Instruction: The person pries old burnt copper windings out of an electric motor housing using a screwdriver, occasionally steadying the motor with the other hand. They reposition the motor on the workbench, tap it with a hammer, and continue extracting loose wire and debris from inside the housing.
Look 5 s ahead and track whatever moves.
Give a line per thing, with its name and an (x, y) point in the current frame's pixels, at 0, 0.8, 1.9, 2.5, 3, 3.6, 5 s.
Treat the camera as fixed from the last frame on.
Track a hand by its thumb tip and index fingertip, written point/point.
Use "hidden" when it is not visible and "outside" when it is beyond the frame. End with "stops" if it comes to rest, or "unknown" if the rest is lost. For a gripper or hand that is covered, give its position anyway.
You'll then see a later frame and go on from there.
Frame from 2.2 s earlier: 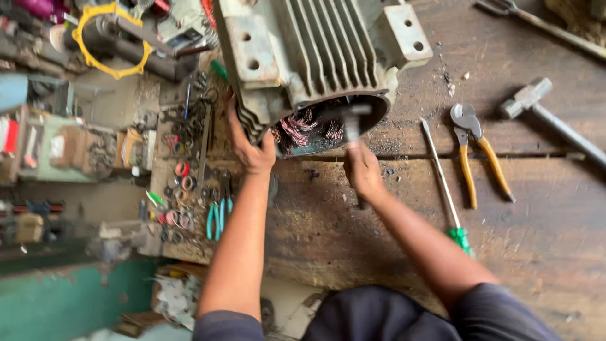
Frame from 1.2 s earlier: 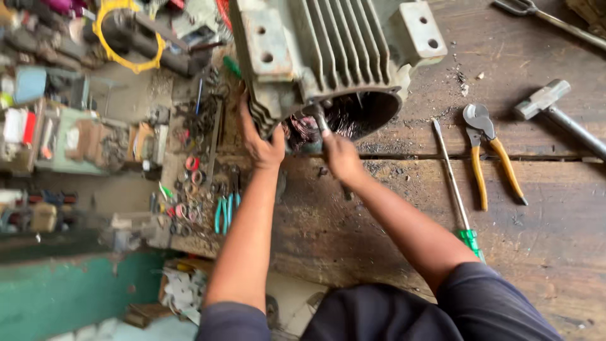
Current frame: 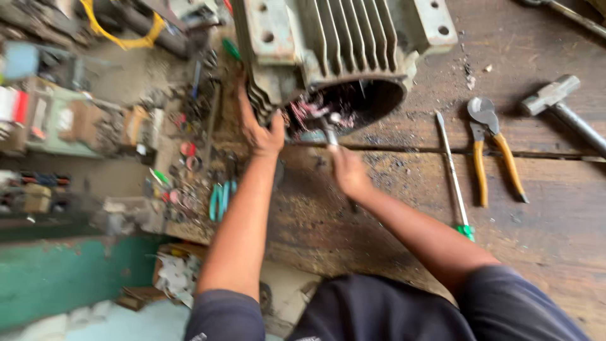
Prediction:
small metal hammer: (334, 148) (340, 154) (325, 122) (331, 144) (359, 132) (400, 170) outside
large finned grey-green motor housing: (336, 52) (321, 60) (324, 63) (320, 73) (273, 64) (259, 65) (357, 79)
left hand: (276, 103)/(242, 74) (278, 100)/(244, 70) (279, 101)/(245, 70) (277, 103)/(245, 69) (287, 101)/(253, 68) (306, 96)/(265, 57) (419, 305)/(417, 285)
right hand: (342, 142)/(338, 156) (341, 146)/(338, 164) (331, 117)/(340, 99) (331, 152)/(337, 134) (358, 141)/(362, 127) (387, 185)/(406, 168) outside

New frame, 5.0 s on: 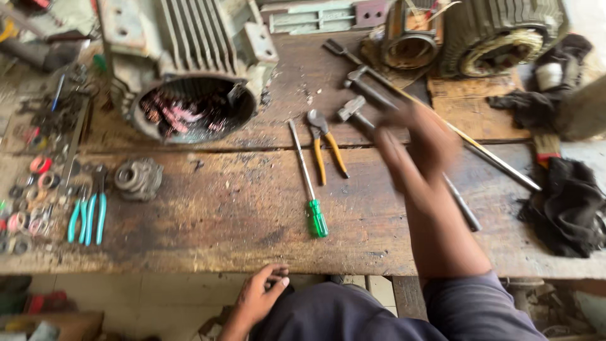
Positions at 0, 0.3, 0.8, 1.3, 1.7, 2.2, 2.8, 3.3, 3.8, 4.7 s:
left hand: (287, 282)/(286, 267) (293, 263)/(294, 252) (290, 271)/(294, 262) (222, 256)/(214, 225) (190, 259)/(183, 223) (129, 317)/(102, 281) outside outside outside outside
right hand: (380, 133)/(385, 128) (400, 277)/(394, 297) (329, 277)/(326, 247) (305, 232)/(311, 214) (294, 224)/(307, 205) (99, 270)/(83, 244) outside outside outside outside

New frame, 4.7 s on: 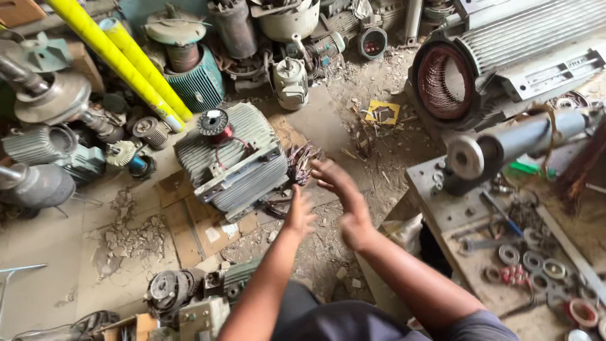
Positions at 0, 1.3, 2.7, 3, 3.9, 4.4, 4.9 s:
green-handled screwdriver: (542, 171) (542, 171) (468, 184) (478, 106) (536, 140) (537, 130) (527, 130)
left hand: (300, 184)/(312, 177) (407, 68)/(411, 77) outside outside outside outside outside
right hand: (332, 219)/(325, 178) (426, 89)/(433, 94) (462, 171)/(464, 187) (448, 99)/(468, 110) (524, 126)/(513, 130) (523, 114)/(512, 119) (510, 113)/(506, 121)

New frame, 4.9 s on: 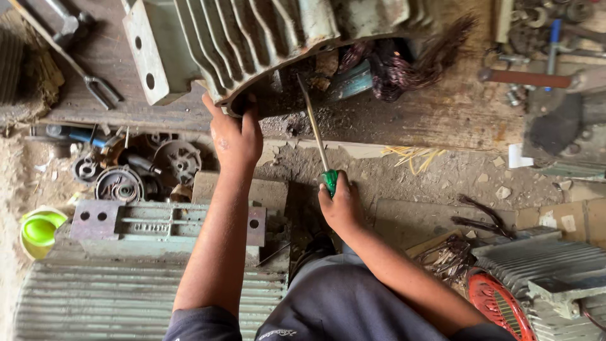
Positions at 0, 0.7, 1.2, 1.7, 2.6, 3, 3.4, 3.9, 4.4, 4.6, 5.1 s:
green-handled screwdriver: (322, 153) (325, 144) (322, 143) (324, 146) (308, 140) (305, 144) (312, 139) (323, 136) (307, 133) (330, 130) (291, 135)
large finned grey-green motor housing: (284, 36) (292, 25) (284, 32) (283, 32) (282, 30) (283, 36) (290, 37) (292, 41) (287, 26) stops
left hand: (249, 103)/(214, 85) (253, 118)/(227, 118) (254, 77)/(190, 7) (248, 84)/(182, 11) (231, 73)/(164, 4) (232, 88)/(165, 19) (239, 79)/(171, 8) (245, 79)/(174, 10) (248, 63)/outside (258, 55)/outside (256, 57)/outside
right hand: (322, 186)/(333, 177) (327, 169)/(334, 170) (320, 172)/(334, 160) (326, 177)/(336, 165) (306, 168)/(314, 166) (302, 167)/(312, 161) (309, 163)/(315, 164) (320, 156)/(327, 156) (291, 157)/(295, 158) (319, 154)/(325, 154) (273, 147)/(272, 161)

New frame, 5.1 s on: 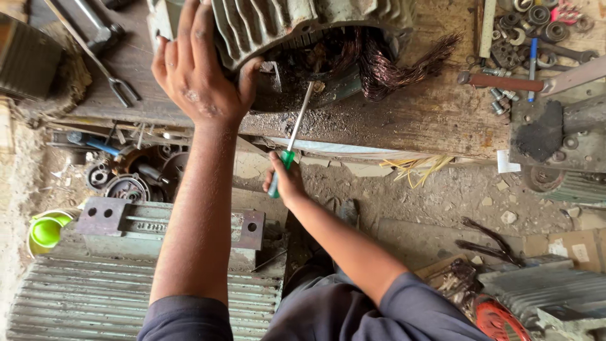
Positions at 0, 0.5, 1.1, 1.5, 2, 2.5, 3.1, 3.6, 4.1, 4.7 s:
green-handled screwdriver: (292, 140) (327, 136) (313, 140) (325, 147) (356, 156) (352, 152) (335, 147) (328, 132) (333, 116) (354, 102)
large finned grey-green motor housing: (289, 34) (281, 11) (281, 11) (281, 11) (281, 11) (281, 11) (281, 11) (290, 17) (291, 20) outside
left hand: (257, 55)/(202, 1) (267, 72)/(226, 33) (326, 78)/(319, 53) (332, 99)/(316, 36) (331, 80)/(323, 59) (320, 91)/(317, 66) (246, 60)/(189, 16) (268, 49)/outside (265, 50)/outside (283, 35)/outside
right hand: (274, 151)/(273, 166) (316, 154)/(327, 158) (301, 149)/(297, 155) (311, 165)/(316, 170) (353, 187)/(360, 189) (362, 183)/(366, 183) (330, 170)/(334, 177) (315, 151)/(316, 156) (331, 137)/(330, 150) (356, 128)/(361, 134)

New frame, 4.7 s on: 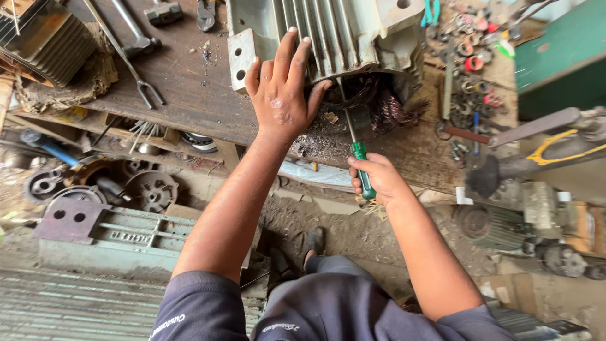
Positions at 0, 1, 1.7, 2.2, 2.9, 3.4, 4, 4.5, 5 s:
green-handled screwdriver: (354, 140) (368, 135) (362, 131) (397, 206) (427, 160) (420, 184) (400, 154) (393, 140) (393, 140)
large finned grey-green motor housing: (327, 45) (333, 35) (336, 34) (315, 39) (315, 39) (315, 39) (315, 39) hidden hidden
left hand: (329, 80)/(302, 38) (338, 77)/(313, 35) (344, 75)/(319, 32) (340, 159)/(331, 129) (361, 176)/(362, 180) (409, 191)/(402, 188) (404, 155)/(394, 145) (531, 201)/(509, 200) (604, 90)/(598, 94)
right hand: (354, 161)/(356, 167) (368, 155)/(376, 158) (352, 149)/(360, 148) (398, 242)/(406, 230) (418, 185)/(427, 165) (436, 227)/(443, 207) (506, 225)/(504, 214) (560, 178)/(559, 169) (586, 112)/(596, 85)

